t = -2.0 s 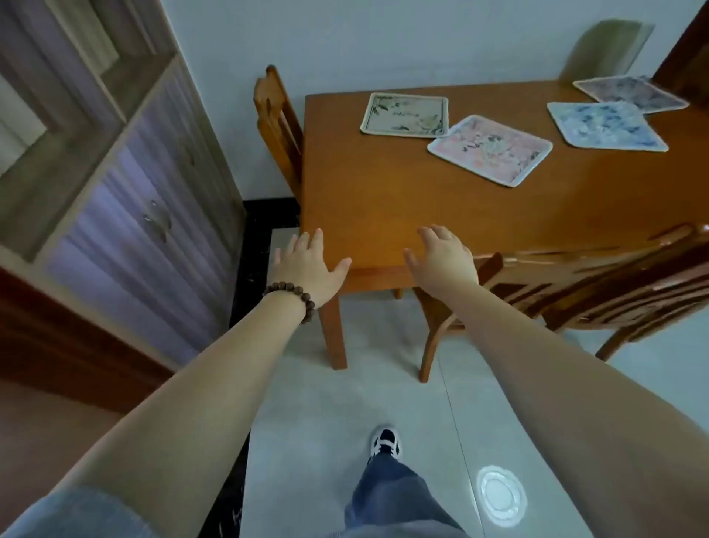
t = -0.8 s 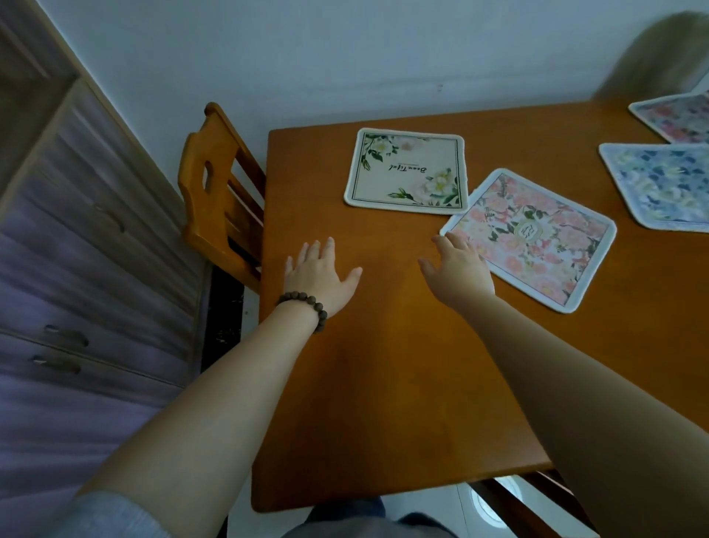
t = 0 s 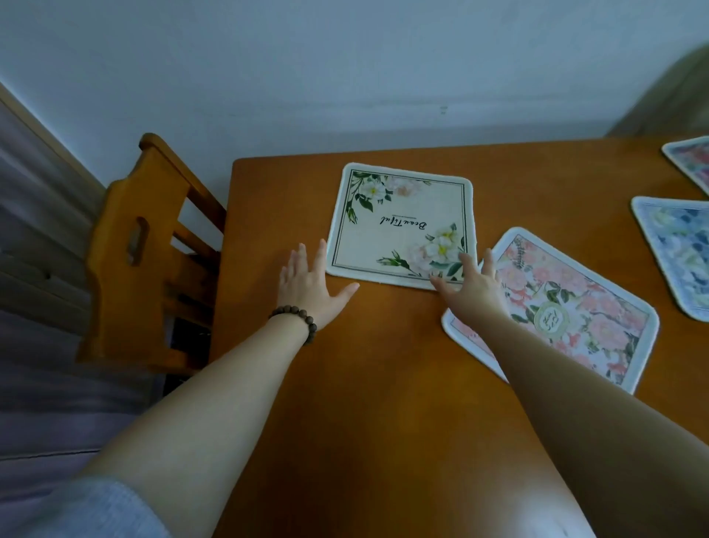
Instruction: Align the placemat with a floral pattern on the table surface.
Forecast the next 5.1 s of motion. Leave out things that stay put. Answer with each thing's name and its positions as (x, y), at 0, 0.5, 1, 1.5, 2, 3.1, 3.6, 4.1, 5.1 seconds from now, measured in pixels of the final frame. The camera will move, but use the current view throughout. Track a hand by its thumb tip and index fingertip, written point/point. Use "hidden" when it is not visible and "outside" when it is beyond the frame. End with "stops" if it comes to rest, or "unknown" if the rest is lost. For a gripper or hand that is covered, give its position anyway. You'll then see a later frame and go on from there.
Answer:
cream floral placemat with lettering: (403, 224) (402, 223) (370, 243) (318, 238) (329, 248) (324, 249) (318, 253) (309, 250) (304, 257)
left hand: (356, 282)/(320, 239) (376, 261)/(351, 224) (336, 287)/(312, 254) (293, 292)/(264, 259) (302, 326)/(281, 292) (270, 272)/(240, 242) (274, 326)/(221, 290) (273, 327)/(222, 293) (261, 334)/(209, 295)
right hand: (433, 275)/(462, 252) (423, 252)/(452, 232) (394, 274)/(420, 248) (345, 263)/(366, 234) (328, 312)/(367, 281) (321, 315)/(363, 271) (352, 291)/(392, 249) (336, 318)/(367, 270) (334, 325)/(378, 275)

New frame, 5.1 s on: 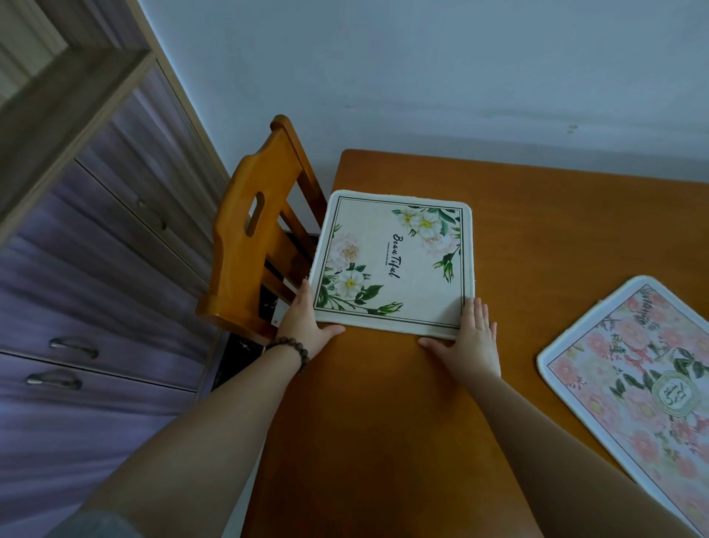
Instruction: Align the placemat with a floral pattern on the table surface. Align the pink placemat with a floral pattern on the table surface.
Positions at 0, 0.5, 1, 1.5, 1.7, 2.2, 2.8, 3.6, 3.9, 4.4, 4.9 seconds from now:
pale pink floral placemat: (672, 393) (672, 393) (672, 393) (672, 393) (672, 393) (672, 393) (672, 393) (672, 393) (675, 393) (627, 374) (616, 389)
left hand: (344, 326)/(304, 277) (344, 330)/(300, 278) (364, 372)/(321, 319) (496, 466)/(459, 384) (590, 532)/(545, 428) outside outside outside outside outside/(660, 461) outside/(605, 454)
right hand: (418, 336)/(473, 294) (423, 345)/(480, 299) (459, 392)/(507, 350) (588, 491)/(631, 459) outside outside outside outside outside outside outside

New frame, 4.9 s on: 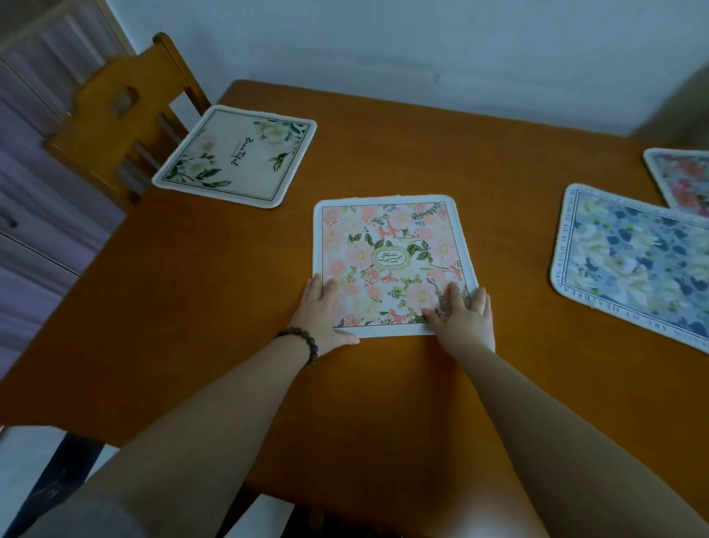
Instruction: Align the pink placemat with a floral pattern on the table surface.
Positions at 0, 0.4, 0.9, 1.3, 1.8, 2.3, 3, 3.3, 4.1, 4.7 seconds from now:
pale pink floral placemat: (391, 258) (387, 302) (371, 360) (372, 353) (379, 339) (379, 336) (390, 349) (385, 351) (366, 382) (367, 384)
left hand: (360, 338)/(332, 275) (328, 387)/(312, 311) (293, 464)/(286, 375) (290, 427)/(283, 361) (286, 365)/(267, 317) (362, 441)/(306, 379) (309, 376)/(307, 320) (326, 468)/(301, 366) (298, 497)/(273, 391) (291, 495)/(267, 397)
right hand: (426, 306)/(456, 280) (407, 368)/(450, 346) (384, 458)/(434, 425) (366, 457)/(426, 431) (355, 452)/(413, 414) (422, 357)/(453, 318) (405, 437)/(457, 408) (392, 448)/(448, 406) (378, 527)/(438, 441) (383, 514)/(445, 446)

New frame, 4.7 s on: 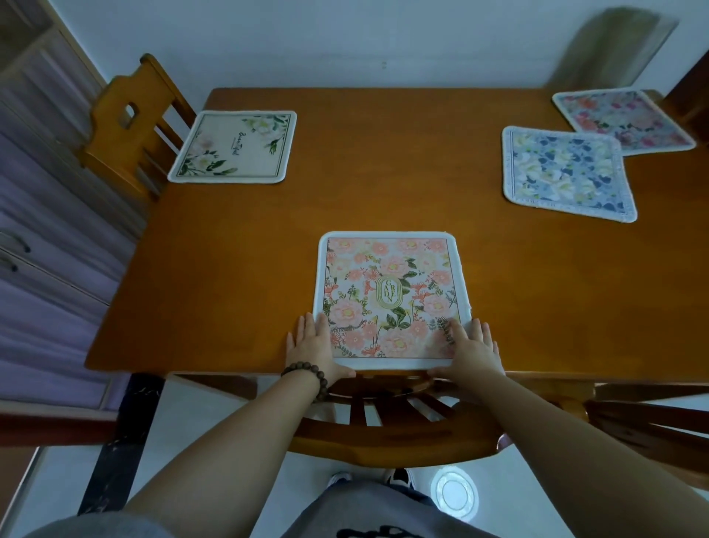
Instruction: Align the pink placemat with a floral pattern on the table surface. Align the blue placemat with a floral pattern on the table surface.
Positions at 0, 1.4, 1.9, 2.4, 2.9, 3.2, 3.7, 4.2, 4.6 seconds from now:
blue floral placemat: (566, 171) (566, 171) (566, 171) (566, 171) (566, 171) (566, 171) (566, 171) (572, 201) (591, 244)
left hand: (356, 367)/(320, 308) (611, 349)/(572, 290) outside/(706, 301) outside/(657, 259) (623, 236)/(583, 203) (579, 217)/(542, 189) (555, 208)/(521, 180) (562, 253)/(528, 220) (588, 311)/(546, 274)
right hand: (424, 365)/(456, 311) outside outside outside (670, 253)/(683, 229) (635, 230)/(651, 210) (600, 218)/(620, 196) (616, 256)/(635, 229) (647, 310)/(661, 275)

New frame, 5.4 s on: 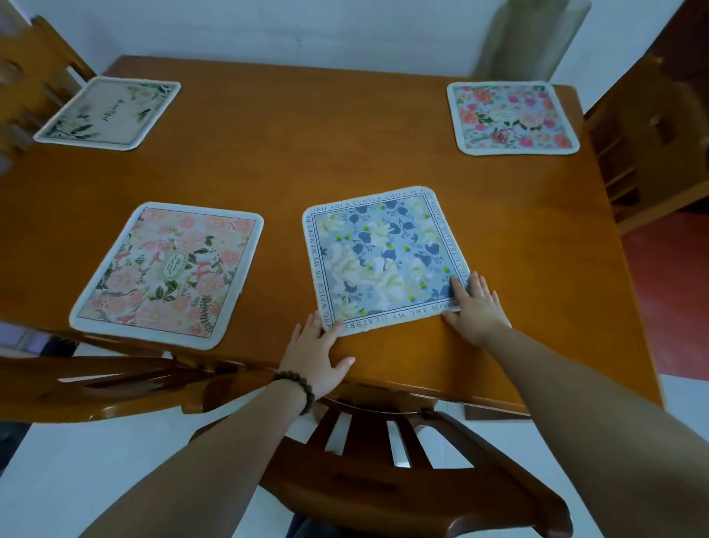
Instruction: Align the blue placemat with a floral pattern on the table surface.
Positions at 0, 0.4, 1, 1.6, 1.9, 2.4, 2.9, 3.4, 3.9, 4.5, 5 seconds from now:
blue floral placemat: (383, 254) (384, 250) (384, 255) (391, 266) (390, 275) (398, 281) (399, 297) (398, 297) stops
left hand: (353, 352)/(341, 313) (345, 340)/(342, 305) (341, 253)/(326, 212) (339, 287)/(319, 244) (345, 326)/(320, 280) (349, 367)/(326, 300) (340, 378)/(308, 307) (338, 377)/(306, 313) (337, 378)/(305, 320) (346, 385)/(307, 313) (381, 350)/(349, 290)
right hand: (442, 307)/(456, 272) (448, 289)/(456, 261) (378, 311)/(429, 288) (417, 322)/(447, 286) (447, 322)/(455, 288) (412, 363)/(463, 321) (425, 396)/(488, 340) (425, 390)/(493, 349) (430, 395)/(483, 358) (426, 399)/(486, 352) (454, 349)/(507, 324)

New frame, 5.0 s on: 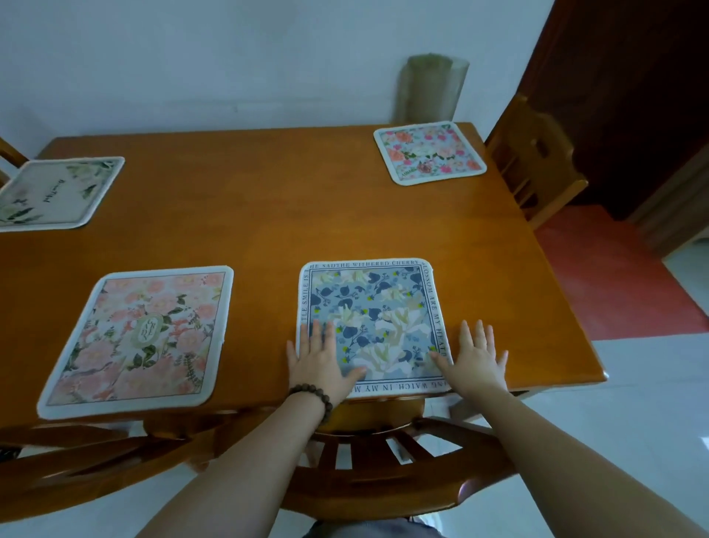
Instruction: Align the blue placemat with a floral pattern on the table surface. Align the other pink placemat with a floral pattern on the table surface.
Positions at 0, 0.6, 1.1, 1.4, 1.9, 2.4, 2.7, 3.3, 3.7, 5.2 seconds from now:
placemat with bright pink roses: (428, 152) (428, 152) (428, 152) (428, 152) (428, 152) (428, 152) (428, 152) (428, 151) (424, 156) (430, 178)
left hand: (369, 361)/(329, 315) (507, 326)/(477, 284) (648, 298)/(605, 261) (666, 252)/(622, 221) (599, 180)/(562, 162) (525, 141)/(491, 134) (491, 153)/(458, 155) (457, 151)/(431, 170) (455, 158)/(431, 175) (428, 181)/(392, 192)
right hand: (428, 346)/(466, 316) (579, 333)/(608, 322) (707, 304)/outside outside (650, 187)/(650, 171) (551, 114)/(542, 102) (502, 119)/(490, 110) (442, 136)/(418, 120) (431, 141)/(409, 129) (459, 163)/(442, 144)

